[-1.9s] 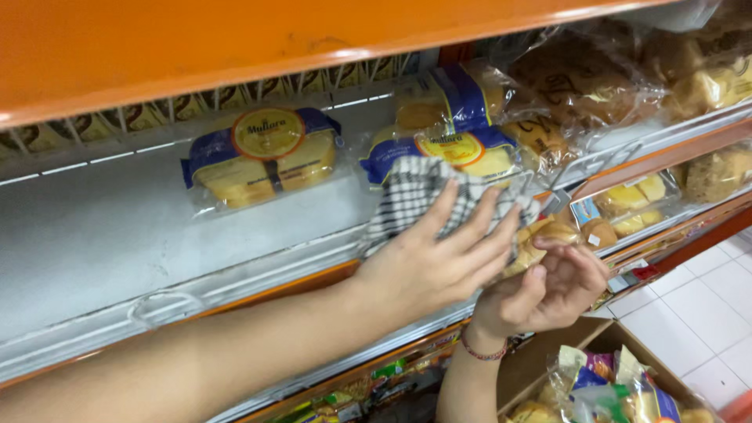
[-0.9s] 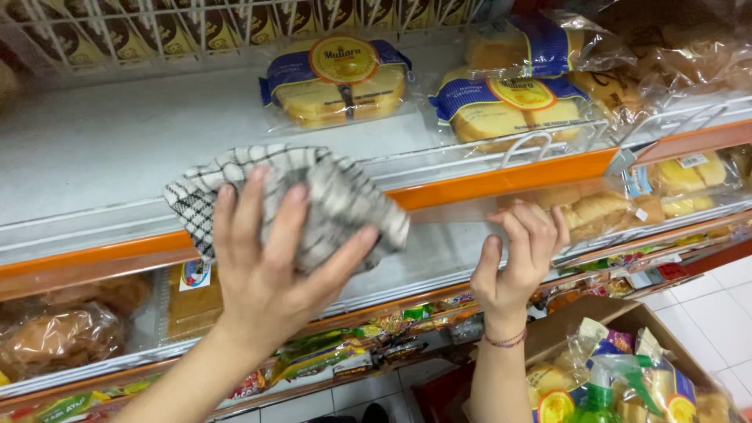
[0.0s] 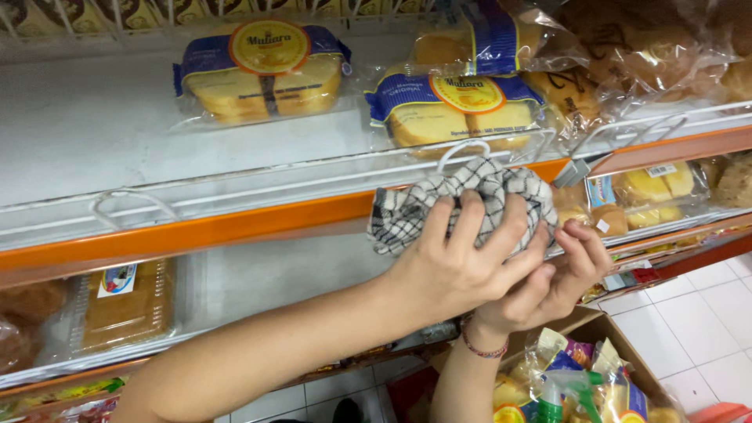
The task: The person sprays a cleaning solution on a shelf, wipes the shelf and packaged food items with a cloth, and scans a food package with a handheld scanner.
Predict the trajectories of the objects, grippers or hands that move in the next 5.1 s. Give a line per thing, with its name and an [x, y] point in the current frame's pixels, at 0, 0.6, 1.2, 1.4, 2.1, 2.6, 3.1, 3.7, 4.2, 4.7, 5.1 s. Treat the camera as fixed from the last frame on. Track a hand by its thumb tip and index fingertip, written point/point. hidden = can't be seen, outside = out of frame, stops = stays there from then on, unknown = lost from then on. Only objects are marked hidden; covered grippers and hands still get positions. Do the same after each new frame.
black-and-white checkered cloth: [461, 206] [463, 192] [212, 247] [99, 250] outside outside outside outside outside outside [249, 199]
left hand: [520, 260]/[533, 222] [506, 258]/[531, 219] [262, 285]/[298, 262] [164, 293]/[193, 267] outside outside unknown
right hand: [541, 264]/[559, 234] [551, 271]/[565, 229] [313, 289]/[319, 249] [193, 288]/[204, 254] outside outside outside outside outside outside/[18, 285] [319, 260]/[339, 235]

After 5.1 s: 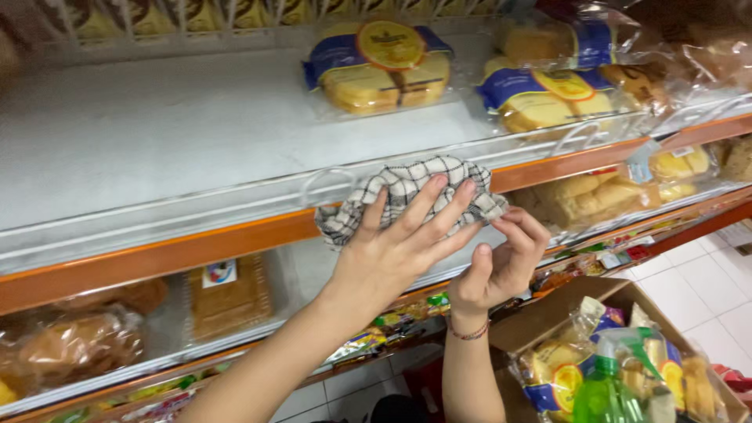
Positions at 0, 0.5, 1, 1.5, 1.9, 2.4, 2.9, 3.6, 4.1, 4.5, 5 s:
black-and-white checkered cloth: [411, 197] [558, 180] [614, 188] [439, 274] [492, 255] [482, 252] [380, 270] [208, 321] [106, 342] [1, 374] outside
left hand: [439, 243]/[478, 212] [561, 223]/[614, 192] [625, 241]/[654, 222] [458, 305]/[479, 284] [525, 272]/[530, 251] [505, 282]/[517, 260] [424, 304]/[420, 288] [258, 341]/[269, 335] [162, 365]/[161, 362] [62, 394]/[50, 397] outside
right hand: [485, 242]/[496, 221] [601, 245]/[612, 227] [620, 271]/[628, 254] [550, 280]/[552, 267] [565, 287]/[568, 275] [551, 278]/[556, 267] [459, 279]/[457, 266] [345, 325]/[342, 318] [179, 384]/[171, 379] outside/[11, 409] [49, 422]/[28, 383]

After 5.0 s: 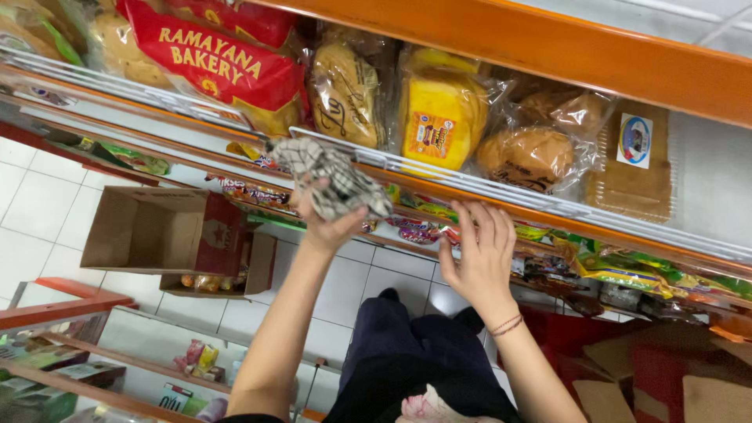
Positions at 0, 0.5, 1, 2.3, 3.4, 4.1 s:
black-and-white checkered cloth: [329, 176] [394, 206] [382, 200] [397, 205] [627, 250] outside
left hand: [373, 201]/[368, 211] [414, 237]/[435, 235] [401, 236]/[425, 231] [423, 232]/[448, 230] [658, 285]/[706, 275] outside
right hand: [444, 238]/[456, 204] [451, 254]/[458, 224] [448, 249]/[452, 221] [451, 252]/[461, 223] [726, 316]/[751, 303] outside

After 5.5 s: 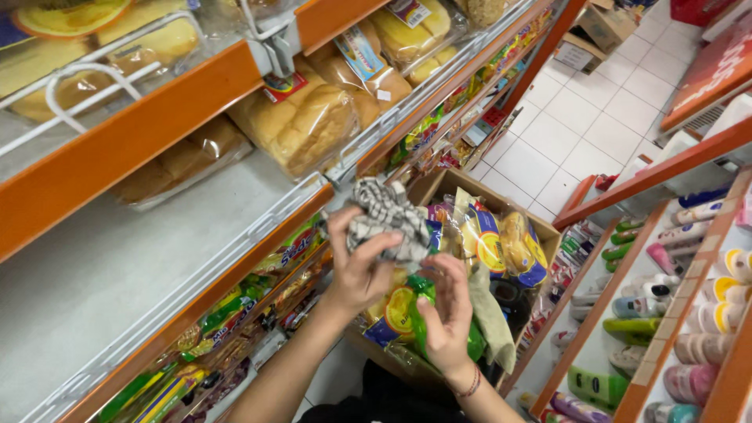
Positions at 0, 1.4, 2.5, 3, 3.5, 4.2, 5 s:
black-and-white checkered cloth: [388, 220] [550, 303] [470, 259] [478, 269] stops
green spray bottle: [432, 315] [443, 310] [438, 325] [475, 324] stops
plain olive-beige cloth: [491, 315] [491, 315] [491, 315] [486, 288] [481, 262] [527, 296] [463, 342]
left hand: [387, 249]/[391, 236] [424, 255]/[412, 230] [401, 273]/[396, 255] [434, 301]/[448, 281] [448, 315]/[458, 295] [475, 315]/[484, 279] [460, 325]/[466, 320]
right hand: [418, 300]/[433, 260] [509, 322]/[557, 297] [445, 277]/[449, 252] [483, 298]/[488, 268] [485, 285]/[491, 279] [550, 298]/[551, 284] [495, 332]/[500, 313]

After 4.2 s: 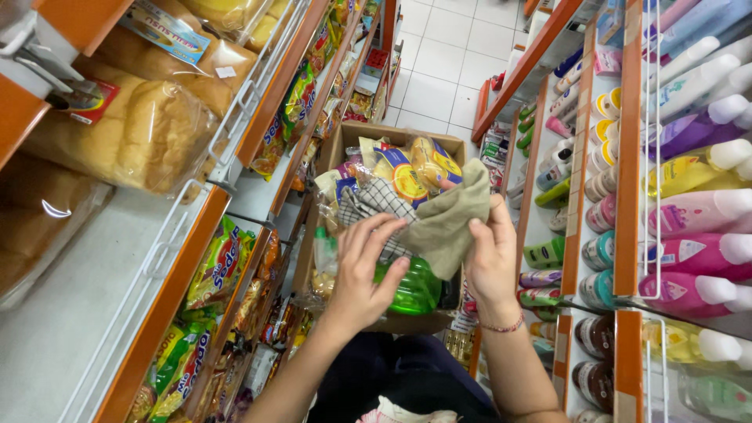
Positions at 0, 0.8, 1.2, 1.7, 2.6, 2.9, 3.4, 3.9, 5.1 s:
plain olive-beige cloth: [450, 223] [400, 292] [400, 271] [380, 316] [351, 230] [352, 230] [342, 227] [360, 210] [298, 260]
blue-and-yellow Mutiara bread package: [402, 175] [402, 175] [402, 175] [402, 175] [402, 175] [396, 163] [411, 167] [405, 179] [406, 241]
left hand: [406, 260]/[402, 223] [385, 277]/[392, 270] [371, 278]/[367, 257] [391, 314]/[400, 298] [324, 222]/[348, 210] [324, 223]/[346, 213] [319, 219]/[337, 206] [357, 217]/[357, 191] [323, 275]/[314, 249]
right hand: [470, 217]/[466, 203] [429, 270]/[428, 249] [414, 268]/[421, 254] [398, 288]/[400, 258] [412, 191]/[402, 180] [411, 193]/[401, 189] [430, 166]/[431, 164] [430, 197]/[436, 201] [479, 215]/[469, 192]

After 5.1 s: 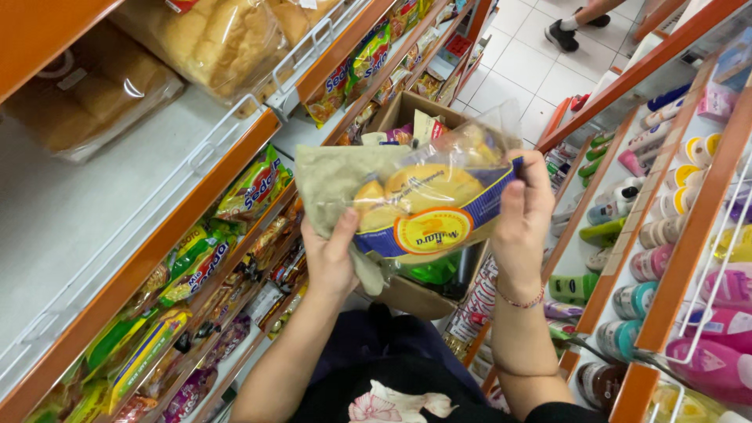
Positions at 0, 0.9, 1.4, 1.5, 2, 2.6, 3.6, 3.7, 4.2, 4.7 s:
plain olive-beige cloth: [335, 190] [149, 383] outside outside [118, 422] [199, 363] [190, 384] [207, 370] [201, 331] [286, 280]
blue-and-yellow Mutiara bread package: [432, 206] [276, 315] [245, 355] [262, 337] [151, 320] [245, 275] [257, 285] [262, 284] [303, 283] [318, 235]
left hand: [352, 210]/[350, 188] [143, 385]/[169, 343] outside outside outside/[159, 395] [227, 384]/[209, 356] [229, 398]/[231, 373] [235, 402]/[237, 370] [263, 352]/[220, 320] [320, 296]/[304, 262]
right hand: [506, 185]/[503, 168] [369, 317]/[285, 265] [244, 369]/[224, 348] [233, 392]/[214, 369] [219, 376]/[199, 348] [259, 250]/[219, 240] [239, 291]/[223, 263] [245, 280]/[231, 260] [264, 330]/[245, 308] [340, 235]/[307, 243]

